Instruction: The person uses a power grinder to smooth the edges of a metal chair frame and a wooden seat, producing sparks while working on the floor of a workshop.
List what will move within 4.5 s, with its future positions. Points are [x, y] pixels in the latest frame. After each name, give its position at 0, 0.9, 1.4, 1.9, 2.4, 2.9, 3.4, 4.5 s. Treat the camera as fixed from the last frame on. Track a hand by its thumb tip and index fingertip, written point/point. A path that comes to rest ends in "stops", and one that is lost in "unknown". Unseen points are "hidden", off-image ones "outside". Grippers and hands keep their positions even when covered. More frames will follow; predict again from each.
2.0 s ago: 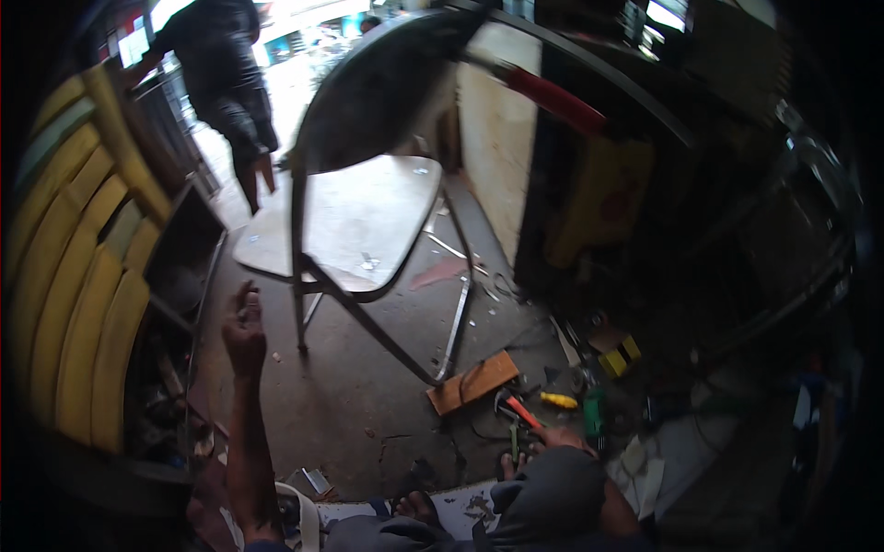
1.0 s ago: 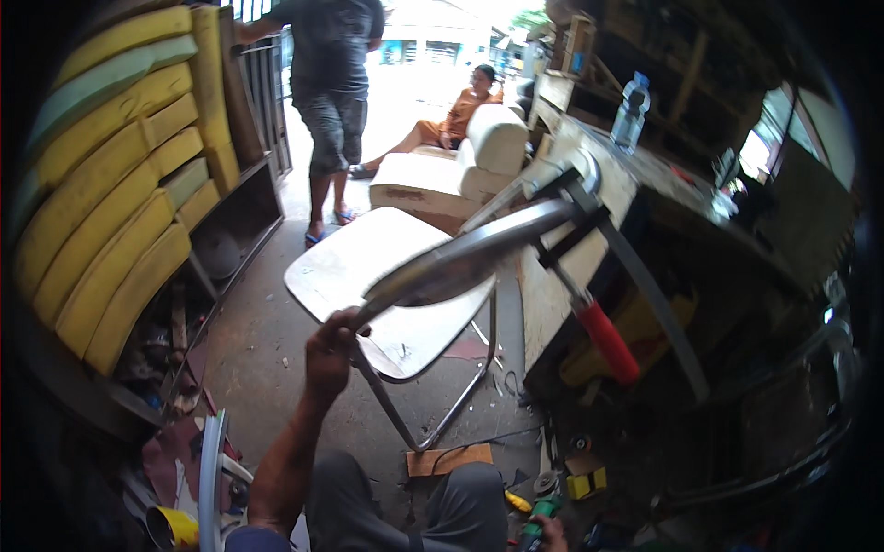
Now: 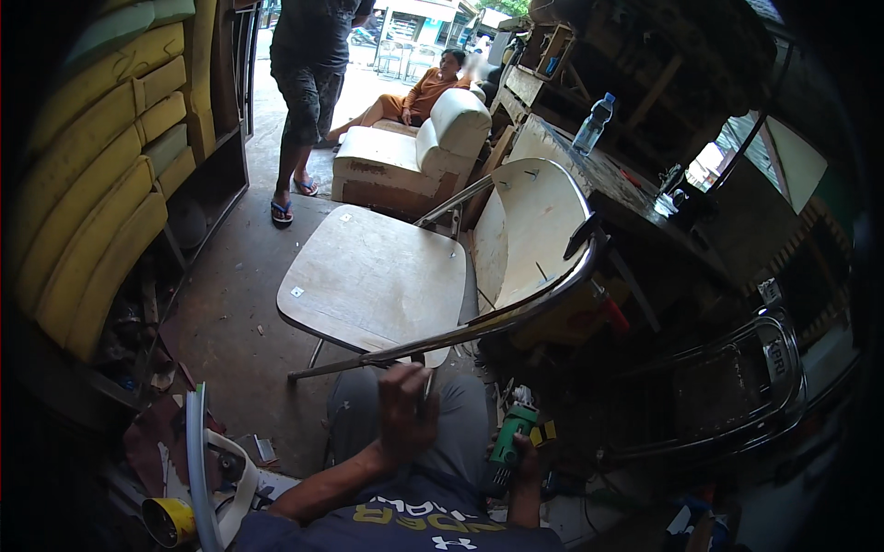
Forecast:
green angle grinder: [512, 436] [479, 384] [482, 384] [483, 386] [482, 402] [488, 421] [490, 412] [488, 421]
left hand: [440, 395]/[430, 364] [472, 454]/[455, 412] [476, 455]/[461, 415] [469, 455]/[457, 414] [445, 461]/[449, 423] [345, 357]/[330, 341] [448, 475]/[443, 426] [435, 472]/[443, 436]
right hand: [520, 436]/[504, 429] [466, 375]/[488, 362] [474, 376]/[486, 364] [472, 376]/[485, 363] [471, 400]/[486, 391] [484, 415]/[486, 415] [478, 411]/[489, 399] [473, 415]/[480, 409]

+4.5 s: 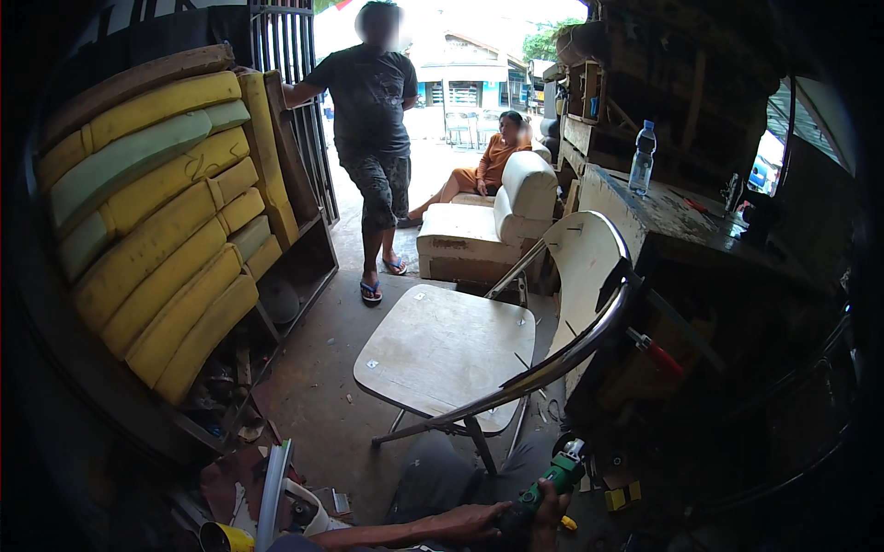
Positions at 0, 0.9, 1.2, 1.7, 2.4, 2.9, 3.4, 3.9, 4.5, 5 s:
green angle grinder: [548, 486] [553, 486] [552, 487] [553, 491] [552, 490] [559, 491] [580, 447] [532, 442] [524, 438] [527, 435]
left hand: [497, 534]/[512, 500] [487, 519]/[504, 483] [496, 533]/[515, 500] [503, 537]/[518, 502] [507, 534]/[525, 496] [510, 532]/[525, 501] [563, 519]/[554, 487] [549, 510]/[556, 497] [544, 501]/[552, 492] [546, 499]/[552, 490]
right hand: [545, 480]/[556, 474] [543, 485]/[557, 476] [545, 486]/[560, 477] [550, 497]/[538, 492] [553, 498]/[540, 492] [555, 493]/[548, 487] [564, 456]/[598, 433] [517, 453]/[550, 434] [509, 450]/[542, 430] [507, 448]/[543, 420]

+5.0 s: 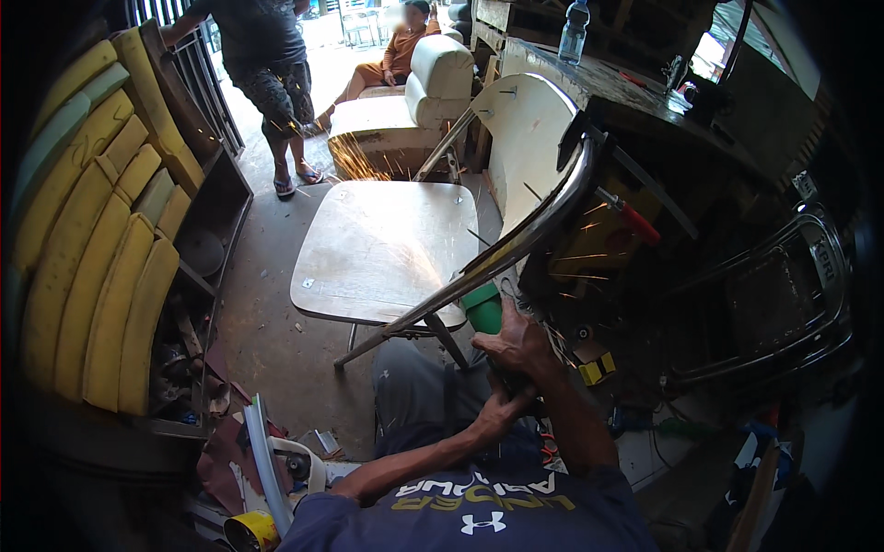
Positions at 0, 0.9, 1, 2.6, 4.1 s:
green angle grinder: [492, 322] [487, 322] [487, 322] [561, 380] [547, 370]
left hand: [531, 388]/[532, 376] [529, 392]/[522, 375] [529, 391]/[522, 375] [513, 415]/[532, 388] [471, 277]/[453, 283]
right hand: [475, 340]/[504, 302] [473, 341]/[504, 312] [474, 341]/[505, 312] [578, 369]/[554, 366] [558, 362]/[528, 360]

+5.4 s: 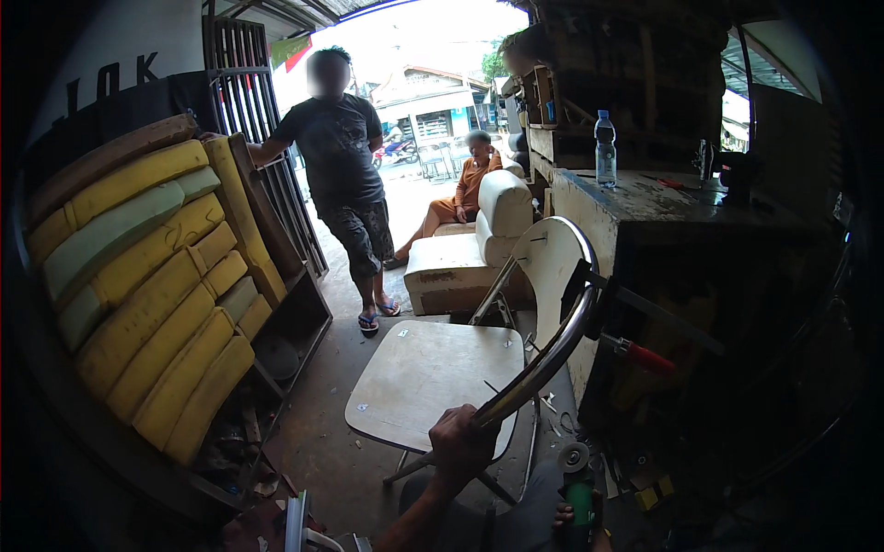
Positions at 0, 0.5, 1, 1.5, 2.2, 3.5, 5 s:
left hand: [497, 415]/[480, 422] [502, 415]/[480, 422] [501, 415]/[482, 421] [461, 420]/[453, 398] [504, 403]/[483, 377] [506, 407]/[483, 388] [511, 404]/[489, 402]
right hand: [603, 492]/[569, 491] [600, 492]/[566, 492] [599, 491]/[565, 491] [601, 492]/[565, 492] [591, 477]/[556, 478] [594, 484]/[557, 484] [595, 486]/[558, 487]

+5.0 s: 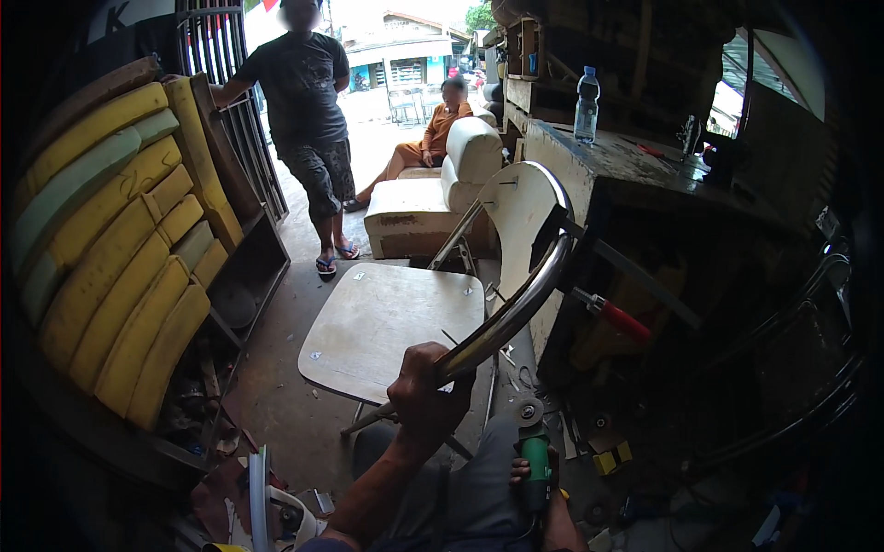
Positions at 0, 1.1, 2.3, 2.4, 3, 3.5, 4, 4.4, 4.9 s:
left hand: [471, 358]/[447, 354] [351, 434]/[327, 423] [450, 475]/[449, 467] [449, 475]/[449, 468] [473, 481]/[469, 464] [503, 502]/[498, 468] [506, 507]/[516, 473] [511, 510]/[518, 475] [424, 442]/[421, 430]
right hand: [554, 447]/[517, 445] [560, 448]/[523, 446] [543, 438]/[508, 440] [544, 441]/[509, 442] [548, 442]/[514, 440] [547, 442]/[526, 431] [563, 455]/[545, 443] [568, 454]/[552, 444] [574, 457]/[556, 445]

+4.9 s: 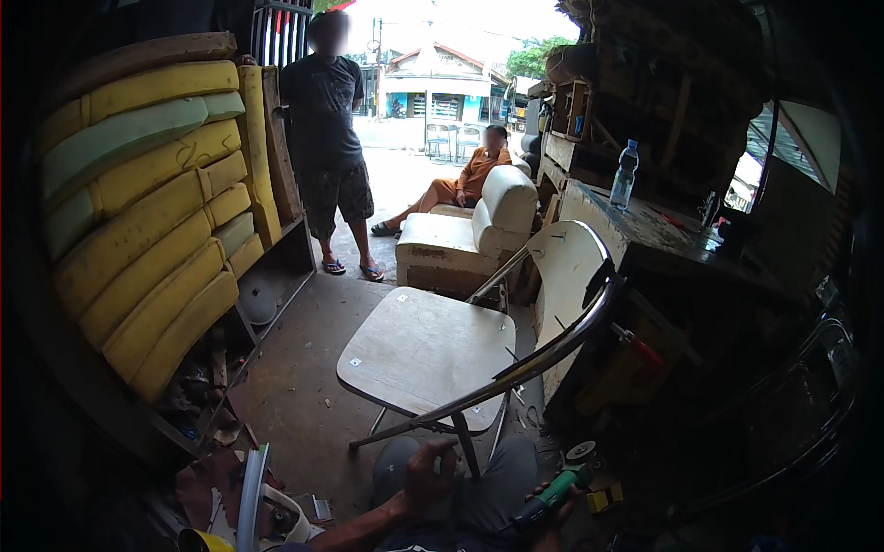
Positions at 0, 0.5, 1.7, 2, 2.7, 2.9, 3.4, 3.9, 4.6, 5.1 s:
metal folding chair with wooden seat and clamped backrest: [471, 359] [471, 359] [456, 377] stops
green angle grinder: [555, 490] [552, 492] [561, 439] [526, 355] [508, 343] [502, 339] [508, 341] [503, 340] stops
left hand: [455, 454]/[453, 443] [448, 449]/[442, 436] [436, 444]/[428, 439] stops
right hand: [577, 486]/[561, 475] [567, 490]/[551, 479] [557, 433]/[555, 430] [517, 369]/[538, 351] [494, 355]/[523, 334] [488, 353]/[517, 331] [494, 354]/[524, 336] [489, 354]/[519, 334] stops

